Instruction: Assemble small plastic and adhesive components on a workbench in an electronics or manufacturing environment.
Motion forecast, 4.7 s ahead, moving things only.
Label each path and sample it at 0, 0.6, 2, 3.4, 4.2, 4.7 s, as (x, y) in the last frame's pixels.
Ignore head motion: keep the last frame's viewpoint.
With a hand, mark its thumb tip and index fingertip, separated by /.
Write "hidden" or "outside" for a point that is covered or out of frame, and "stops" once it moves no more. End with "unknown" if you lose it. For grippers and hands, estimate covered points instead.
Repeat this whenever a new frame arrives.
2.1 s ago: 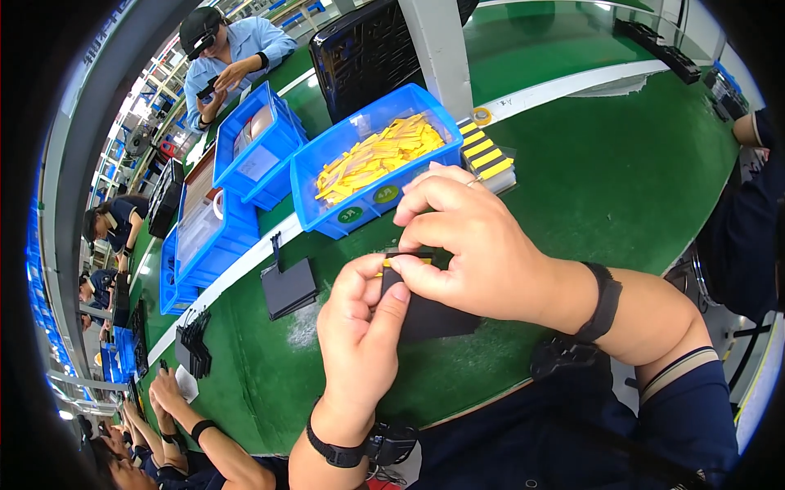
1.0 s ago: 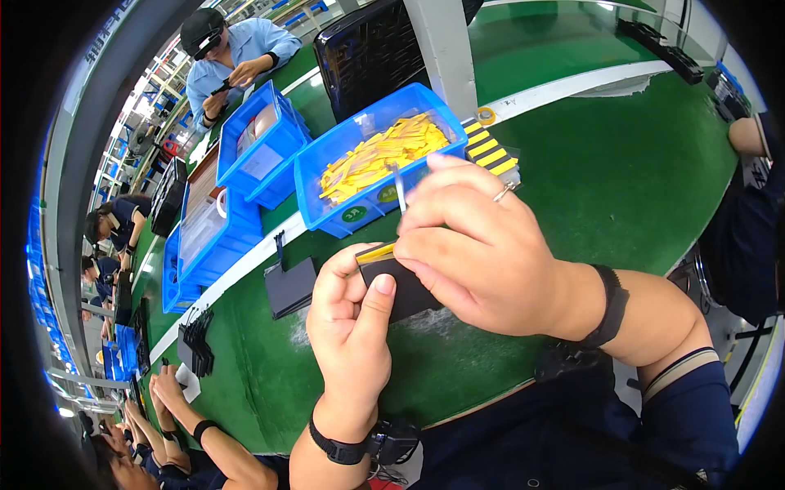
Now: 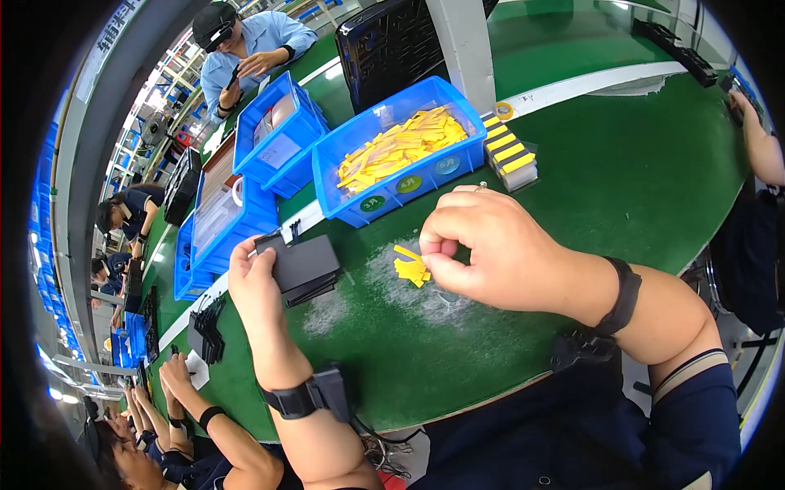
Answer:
stack of black panels: hidden hidden hidden (686, 117) (470, 322) (486, 317)
left hand: (270, 249)/(264, 234) (398, 253)/(398, 243) (537, 306)/(553, 294) (582, 282)/(581, 283) (469, 336)/(452, 286) (481, 271)/(475, 253)
right hand: (437, 262)/(449, 256) (435, 251)/(445, 240) unknown

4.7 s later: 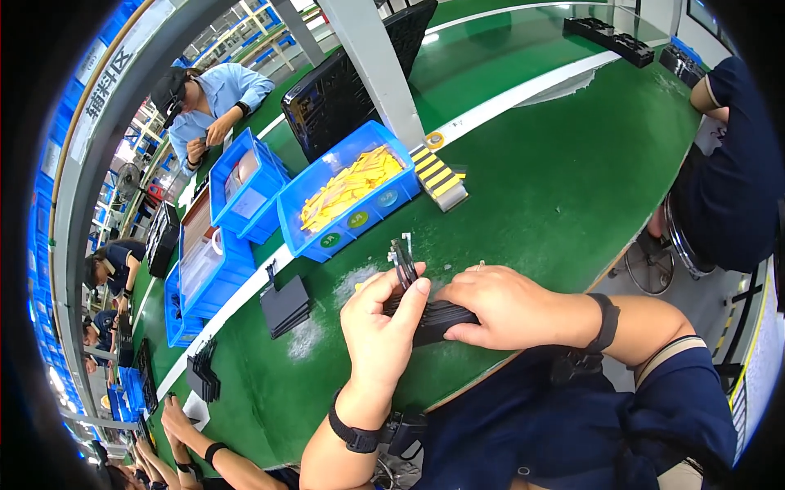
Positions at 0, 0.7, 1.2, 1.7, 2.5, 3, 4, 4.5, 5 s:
right hand: (454, 335)/(451, 307) (409, 235)/(408, 232) (418, 237)/(410, 231) (416, 239)/(409, 237) (427, 232)/(416, 221) (421, 241)/(417, 233) stops

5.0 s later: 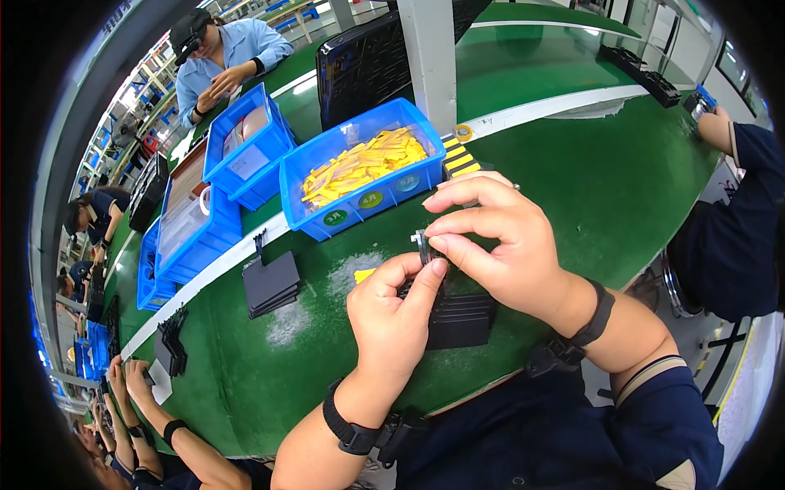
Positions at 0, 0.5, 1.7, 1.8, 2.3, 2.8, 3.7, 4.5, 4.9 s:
stack of black panels: (451, 321) (450, 321) (449, 321) (449, 320) (448, 320) (450, 320) (448, 321) (453, 335) (433, 340)
left hand: (439, 262)/(435, 264) (436, 265)/(438, 269) (432, 265)/(430, 258) (432, 264)/(430, 258) (430, 269)/(426, 261) (430, 269)/(426, 261) (430, 268)/(427, 264) (440, 347)/(412, 267) (419, 331)/(402, 288)
right hand: (443, 240)/(438, 230) (439, 240)/(439, 236) (437, 240)/(432, 238) (436, 241)/(431, 238) (443, 236)/(434, 227) (441, 244)/(437, 236) (439, 248)/(439, 245) (464, 350)/(466, 307) (459, 174)/(478, 163)

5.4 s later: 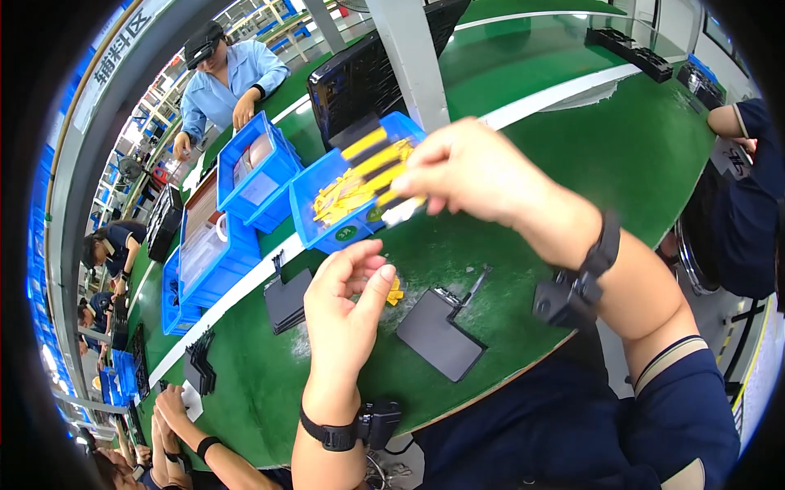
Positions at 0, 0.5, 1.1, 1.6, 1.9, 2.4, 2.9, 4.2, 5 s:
yellow and black striped adhesive sheet: (378, 165) (390, 218) (403, 231) (405, 216) (412, 233) (412, 257) (416, 263) (394, 298) (403, 248)
black panel with flex cable: (439, 334) (439, 334) (439, 334) (439, 334) (446, 328) (425, 303) (426, 309) (403, 297) (294, 282)
left hand: (390, 272)/(375, 246) (370, 264)/(357, 244) (369, 260)/(360, 244) (428, 313)/(396, 272) (442, 319)/(415, 284) (395, 278)/(388, 255) (398, 283)/(387, 256) (379, 285)/(367, 252) (263, 270)/(256, 262)
right hand: (400, 185)/(410, 191) (398, 246)/(403, 239) (394, 248)/(387, 235) (398, 223)/(394, 210) (405, 240)/(397, 229) (404, 264)/(393, 246) (409, 265)/(407, 252) (409, 271)/(396, 255) (411, 262)/(410, 239)

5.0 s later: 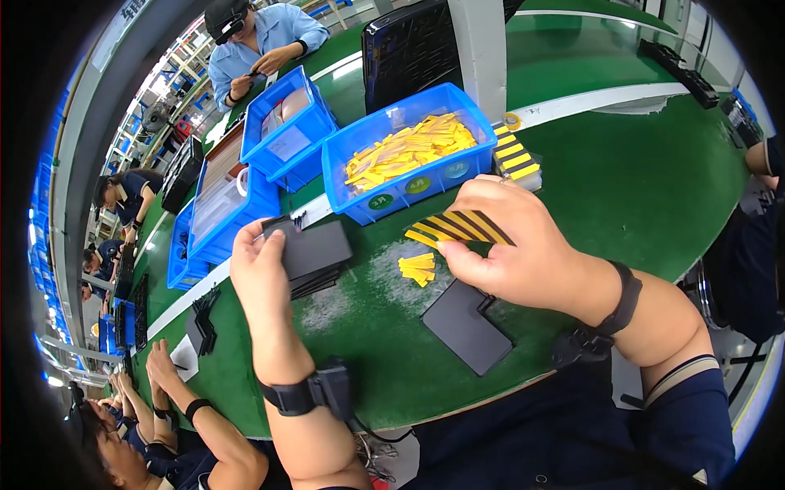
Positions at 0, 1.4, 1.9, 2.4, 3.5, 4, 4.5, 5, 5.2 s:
yellow and black striped adhesive sheet: (460, 228) (452, 228) (455, 240) (449, 235) (438, 272) (440, 244) (440, 225) (435, 240) (434, 233)
black panel with flex cable: (466, 327) (469, 298) (470, 293) (466, 292) (452, 274) (452, 279) (319, 253) stops
left hand: (282, 232)/(275, 222) (444, 272)/(435, 249) (432, 260)/(422, 238) (425, 261)/(413, 234) (414, 261)/(405, 225) (426, 265)/(409, 234) (278, 237)/(258, 224) (412, 250)/(405, 223) (411, 248)/(405, 225)
right hand: (451, 244)/(456, 219) (449, 229)/(443, 221) (451, 239)/(445, 229) (446, 243)/(452, 227) (450, 255)/(441, 236) (451, 242)/(453, 227) (443, 245)/(447, 225) (439, 238)/(434, 227) (439, 238)/(436, 226)

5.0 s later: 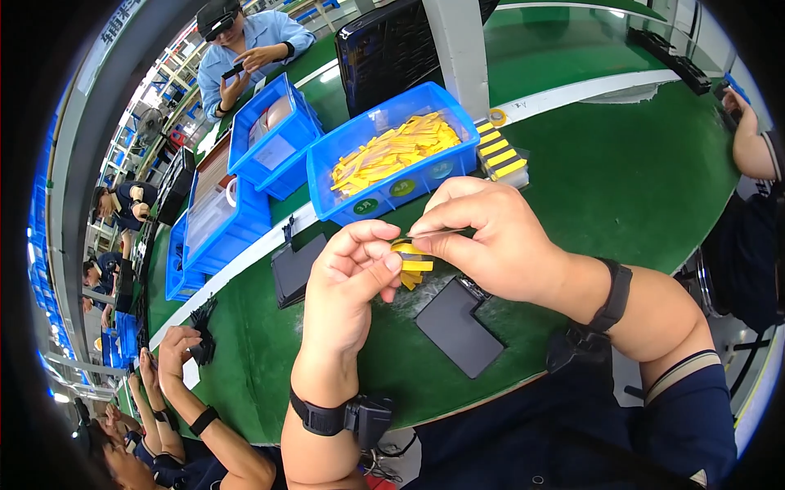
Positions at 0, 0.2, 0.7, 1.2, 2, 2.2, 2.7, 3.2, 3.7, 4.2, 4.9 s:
yellow and black striped adhesive sheet: (420, 243) (419, 236) (428, 215) (430, 236) (434, 235) (418, 243) (415, 264) (412, 260) (419, 246) (425, 244) (427, 214)
black panel with flex cable: (457, 328) (457, 328) (474, 329) (451, 295) (450, 298) (433, 288) (426, 290) (434, 286) (405, 267) (364, 266) (308, 264)
left hand: (397, 255)/(390, 227) (396, 252)/(390, 229) (482, 347)/(444, 279) (419, 265)/(416, 243) (420, 269)/(411, 241) (403, 263)/(395, 237) (400, 263)/(389, 227) (412, 269)/(396, 232) (374, 248)/(357, 225) (372, 258)/(358, 225) (443, 288)/(415, 244)
right hand: (423, 241)/(417, 230) (425, 241)/(420, 229) (431, 222)/(424, 210) (435, 236)/(428, 229) (434, 245)/(435, 225) (434, 244)/(431, 233) (429, 259)/(429, 252) (438, 254)/(430, 239) (430, 258)/(446, 247) (426, 266)/(426, 249) (436, 218)/(427, 202)

